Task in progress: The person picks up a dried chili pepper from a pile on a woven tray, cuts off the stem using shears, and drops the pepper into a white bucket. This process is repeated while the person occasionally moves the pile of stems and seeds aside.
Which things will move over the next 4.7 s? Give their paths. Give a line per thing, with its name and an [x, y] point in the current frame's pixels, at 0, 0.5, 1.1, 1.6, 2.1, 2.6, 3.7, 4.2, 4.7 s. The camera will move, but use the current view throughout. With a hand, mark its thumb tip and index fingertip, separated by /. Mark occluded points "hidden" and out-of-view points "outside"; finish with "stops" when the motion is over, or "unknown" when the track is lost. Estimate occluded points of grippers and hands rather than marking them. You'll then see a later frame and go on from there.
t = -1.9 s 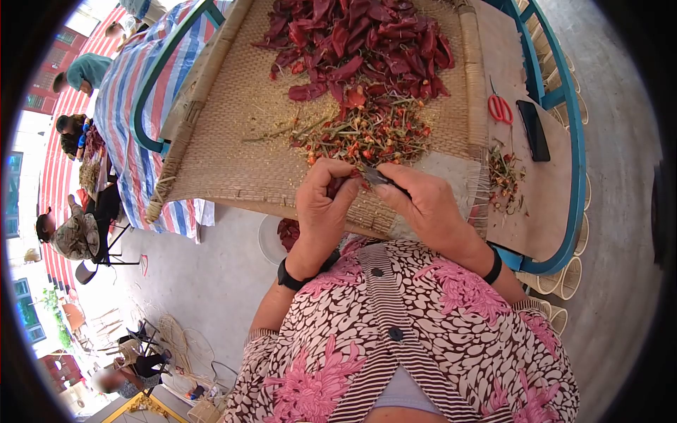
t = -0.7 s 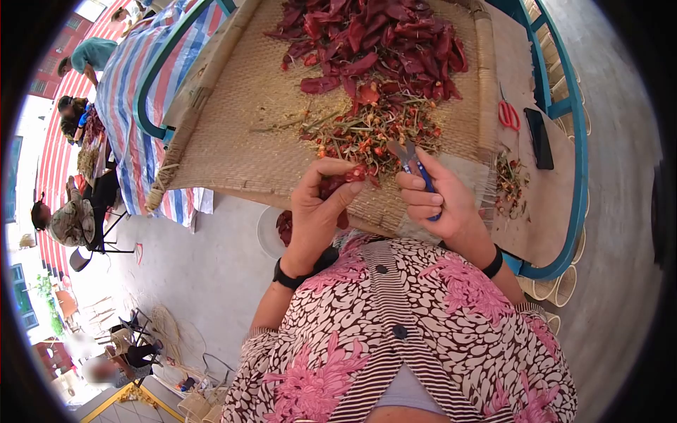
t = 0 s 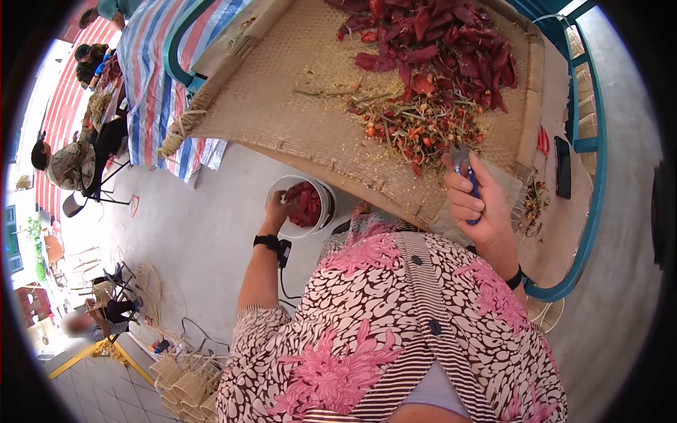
blue-handled shears: [464, 169] [460, 177] [474, 189] [470, 165] [471, 166] [466, 168] [470, 158] [470, 159] [454, 172]
dried red chili pepper: [374, 62] [374, 62] [391, 64] [411, 117] [419, 128] [422, 129] [436, 132] [436, 143] [432, 158]
left hand: [293, 202]/[285, 191] [351, 92]/[350, 78] [391, 80]/[393, 66] [411, 114]/[418, 109] [427, 134]/[425, 119] [431, 135]/[428, 120] [448, 139]/[433, 107] [435, 154]/[440, 132] [428, 161]/[433, 153]
right hand: [472, 156]/[446, 158] [468, 162]/[453, 166] [482, 173]/[463, 171] [463, 175]/[466, 152] [465, 178]/[469, 153] [468, 178]/[464, 155] [474, 167]/[463, 155] [467, 172]/[474, 153] [463, 179]/[451, 180]

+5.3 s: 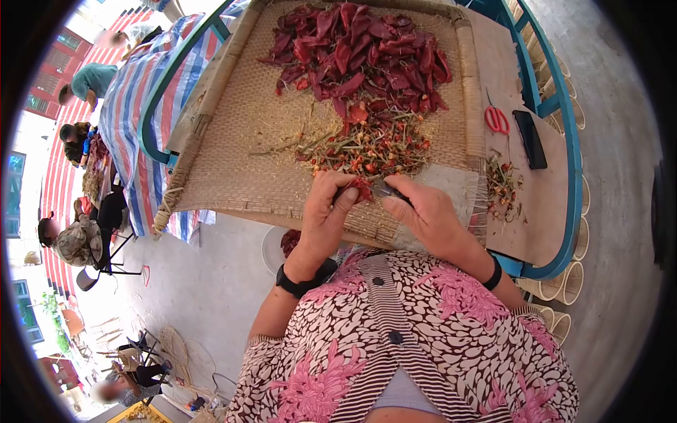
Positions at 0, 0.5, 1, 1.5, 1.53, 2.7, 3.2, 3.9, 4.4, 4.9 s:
blue-handled shears: [389, 190] [394, 192] [393, 194] [382, 196] [383, 196] [397, 195] [385, 185] [415, 179] [414, 189] [423, 189]
dried red chili pepper: [357, 188] [367, 192] [357, 185] [350, 185] [351, 186] [366, 178] [369, 175] [341, 193] [323, 123] [356, 113]
left hand: [355, 191]/[355, 185] [372, 198]/[371, 182] [363, 190]/[362, 190] [356, 191]/[359, 190] [357, 191]/[360, 190] [373, 188]/[377, 187] [368, 190]/[368, 184] [354, 200]/[349, 187] [323, 130]/[315, 124] [346, 124]/[355, 106]
right hand: [387, 203]/[386, 185] [397, 204]/[392, 190] [393, 208]/[390, 189] [383, 208]/[383, 189] [384, 208]/[384, 189] [405, 180]/[391, 206] [393, 183]/[389, 191] [418, 167]/[401, 175] [418, 173]/[404, 167] [427, 173]/[405, 181]

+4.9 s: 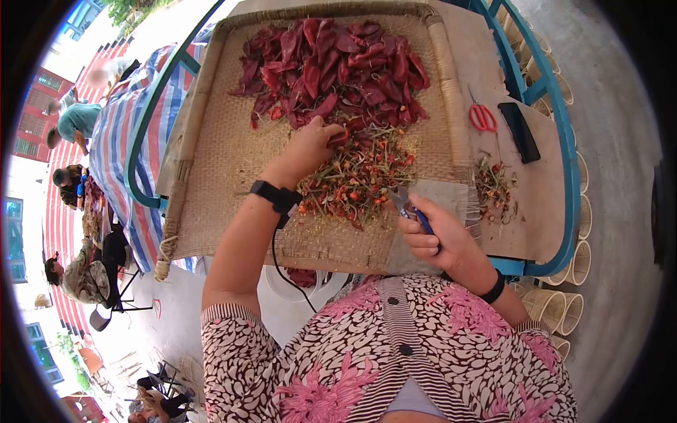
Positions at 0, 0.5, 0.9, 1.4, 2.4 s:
dried red chili pepper: [337, 137] [282, 125] [282, 142] [328, 150] hidden
dried red chili pepper: [313, 134] [306, 134] [288, 153] hidden hidden
left hand: [329, 150]/[336, 130] [295, 131]/[299, 124] [280, 130]/[288, 122] [330, 163]/[333, 141] [322, 152]/[329, 137]
right hand: [414, 194]/[394, 206] [413, 194]/[391, 204] [413, 194]/[391, 204] [416, 191]/[413, 210] [421, 190]/[415, 207]

